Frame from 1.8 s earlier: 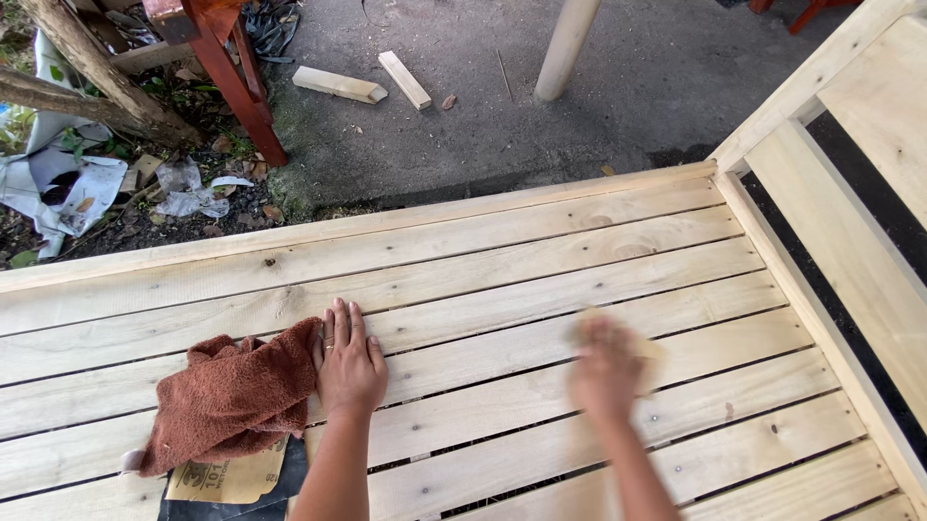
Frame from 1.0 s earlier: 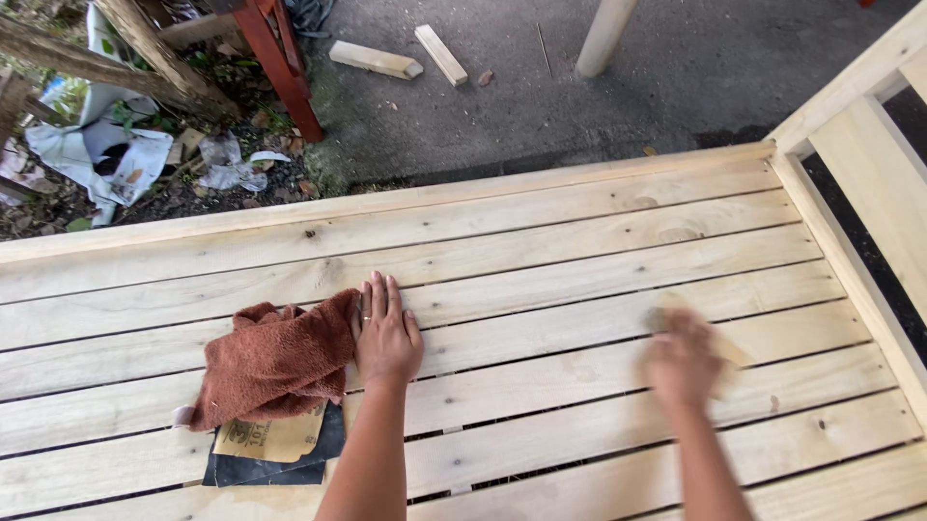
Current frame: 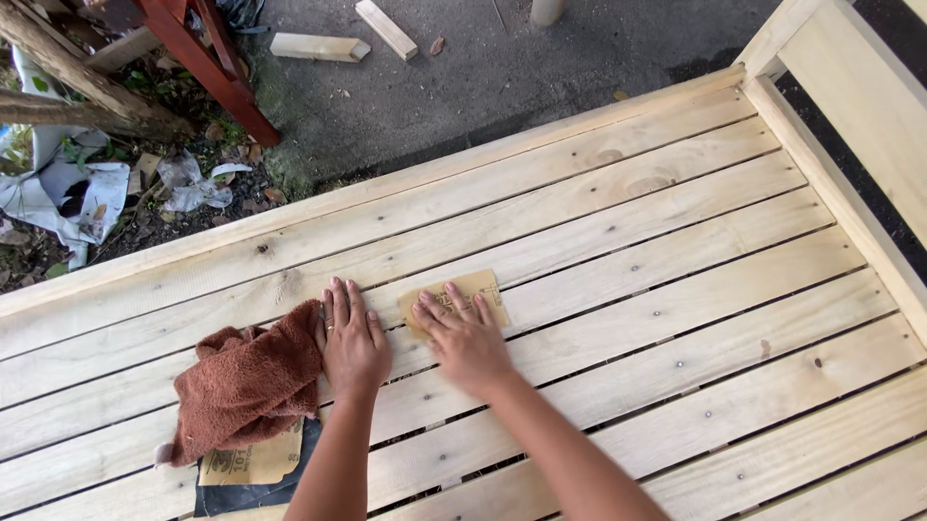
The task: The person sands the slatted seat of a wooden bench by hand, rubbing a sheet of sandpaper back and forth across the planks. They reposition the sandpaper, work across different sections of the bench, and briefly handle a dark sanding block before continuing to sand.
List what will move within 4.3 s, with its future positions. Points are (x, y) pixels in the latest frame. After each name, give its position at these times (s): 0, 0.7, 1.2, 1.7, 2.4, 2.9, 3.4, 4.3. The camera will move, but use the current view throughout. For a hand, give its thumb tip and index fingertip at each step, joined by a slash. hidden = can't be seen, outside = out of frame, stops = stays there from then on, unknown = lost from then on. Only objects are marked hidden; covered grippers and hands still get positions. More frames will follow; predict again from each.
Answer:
sandpaper sheet with tan back and dark grit side: (456, 304) (413, 293) (645, 264) (660, 328) (624, 324) (561, 305) (612, 390) (822, 80)
left hand: (370, 312)/(347, 281) (369, 315)/(347, 281) (373, 311)/(351, 279) (369, 311)/(348, 279) (367, 311)/(345, 278) (367, 312)/(345, 278) (396, 298)/(372, 260) (792, 49)/(813, 90)
right hand: (440, 338)/(424, 301) (398, 320)/(384, 288) (596, 265)/(611, 226) (622, 351)/(616, 304) (584, 331)/(591, 295) (522, 321)/(521, 283) (577, 394)/(571, 358) outside

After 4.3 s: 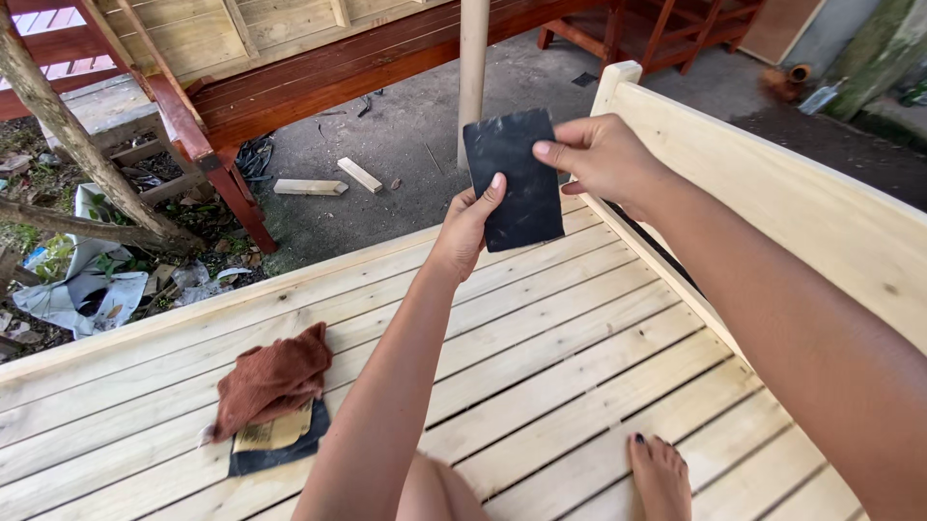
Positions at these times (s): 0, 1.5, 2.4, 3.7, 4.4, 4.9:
sandpaper sheet with tan back and dark grit side: (514, 179) (502, 244) (525, 244) (525, 230) (444, 296) (440, 295)
left hand: (504, 172)/(522, 184) (503, 250)/(504, 233) (520, 258)/(525, 234) (519, 249)/(519, 235) (445, 315)/(445, 288) (438, 313)/(441, 287)
right hand: (538, 147)/(530, 154) (551, 278)/(554, 255) (548, 280)/(551, 258) (550, 278)/(552, 255) (553, 274)/(556, 252) (563, 261)/(578, 237)

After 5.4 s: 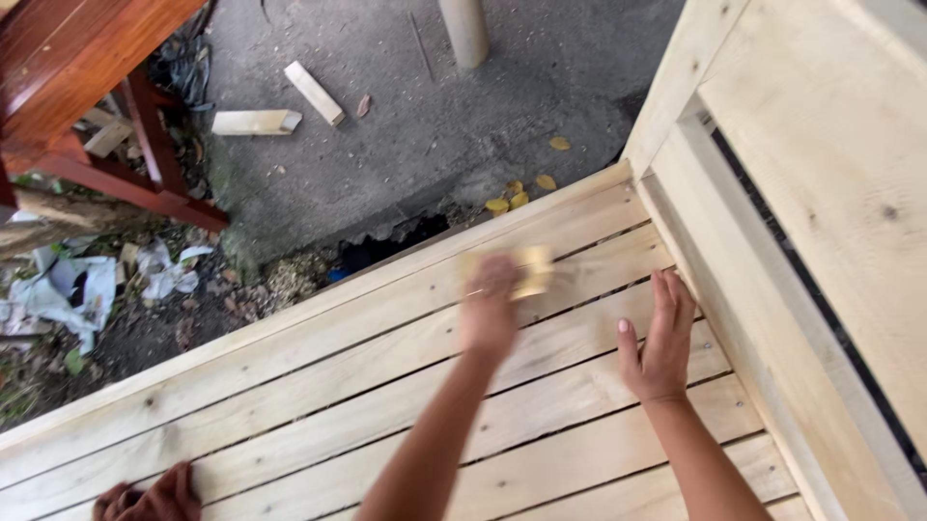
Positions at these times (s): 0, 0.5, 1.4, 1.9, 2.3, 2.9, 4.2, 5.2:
sandpaper sheet with tan back and dark grit side: (510, 272) (376, 317) (246, 379) (524, 311) (311, 399) (439, 333) (481, 431) (542, 280)
left hand: (510, 299)/(505, 264) (399, 333)/(394, 298) (282, 370)/(277, 348) (509, 338)/(518, 298) (336, 407)/(330, 378) (437, 362)/(442, 323) (483, 458)/(488, 410) (540, 313)/(539, 268)
right hand: (627, 320)/(660, 277) (623, 322)/(656, 277) (609, 314)/(640, 267) (614, 306)/(642, 259) (619, 308)/(654, 264) (630, 302)/(672, 259) (630, 300)/(671, 257) (628, 300)/(662, 258)

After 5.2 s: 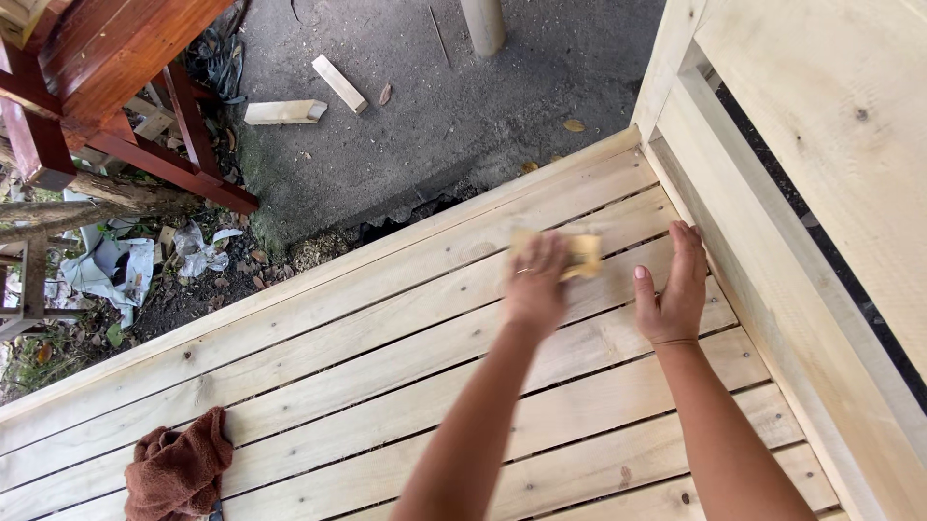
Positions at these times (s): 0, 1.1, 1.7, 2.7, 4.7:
sandpaper sheet with tan back and dark grit side: (556, 255) (547, 230) (428, 267) (549, 222) (421, 271)
left hand: (553, 287)/(553, 243) (543, 261)/(551, 222) (438, 286)/(432, 255) (320, 375)/(279, 366) (328, 371)/(288, 363)
right hand: (639, 267)/(674, 225) (641, 266)/(671, 226) (626, 270)/(654, 228) (575, 261)/(569, 203) (396, 288)/(376, 279)

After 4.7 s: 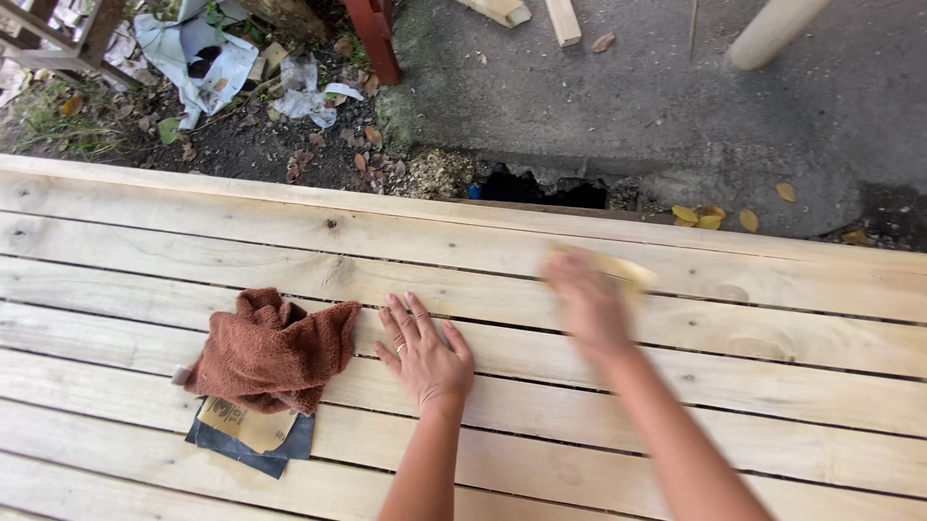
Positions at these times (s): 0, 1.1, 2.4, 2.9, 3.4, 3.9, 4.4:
sandpaper sheet with tan back and dark grit side: (601, 282) (535, 299) (522, 293) (511, 264) (522, 268) (543, 287) (540, 278)
right hand: (561, 282)/(545, 262) (497, 303)/(497, 266) (479, 295)/(486, 260) (475, 278)/(482, 244) (485, 278)/(494, 244) (501, 287)/(506, 256) (500, 283)/(507, 253)

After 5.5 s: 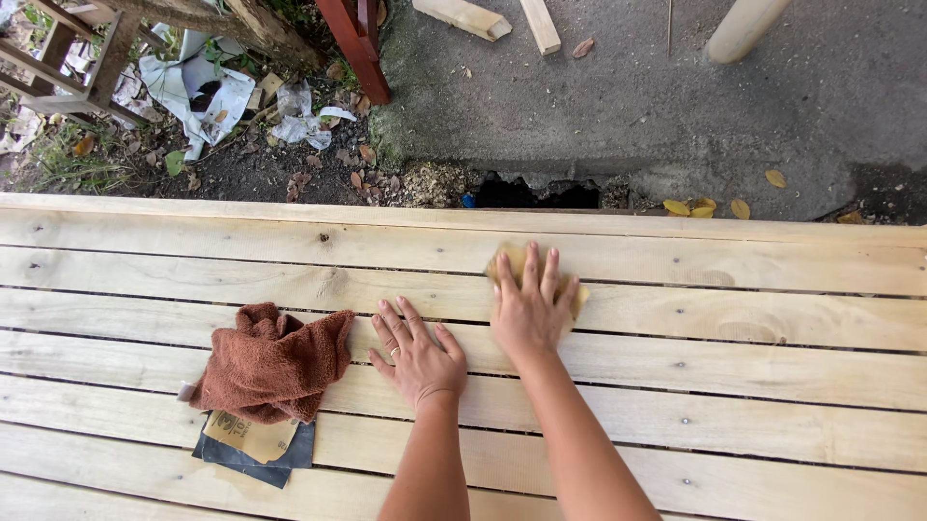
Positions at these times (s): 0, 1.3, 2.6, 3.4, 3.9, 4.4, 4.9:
sandpaper sheet with tan back and dark grit side: (537, 281) (508, 277) (656, 284) (823, 305) (790, 276) outside outside
left hand: (437, 326)/(397, 297) (433, 334)/(392, 303) (420, 338)/(381, 308) (398, 319)/(364, 297) (429, 293)/(382, 263) (838, 261)/(803, 168) outside
right hand: (492, 287)/(500, 256) (475, 282)/(461, 269) (620, 296)/(600, 274) (790, 293)/(796, 265) (792, 297)/(777, 286) outside outside

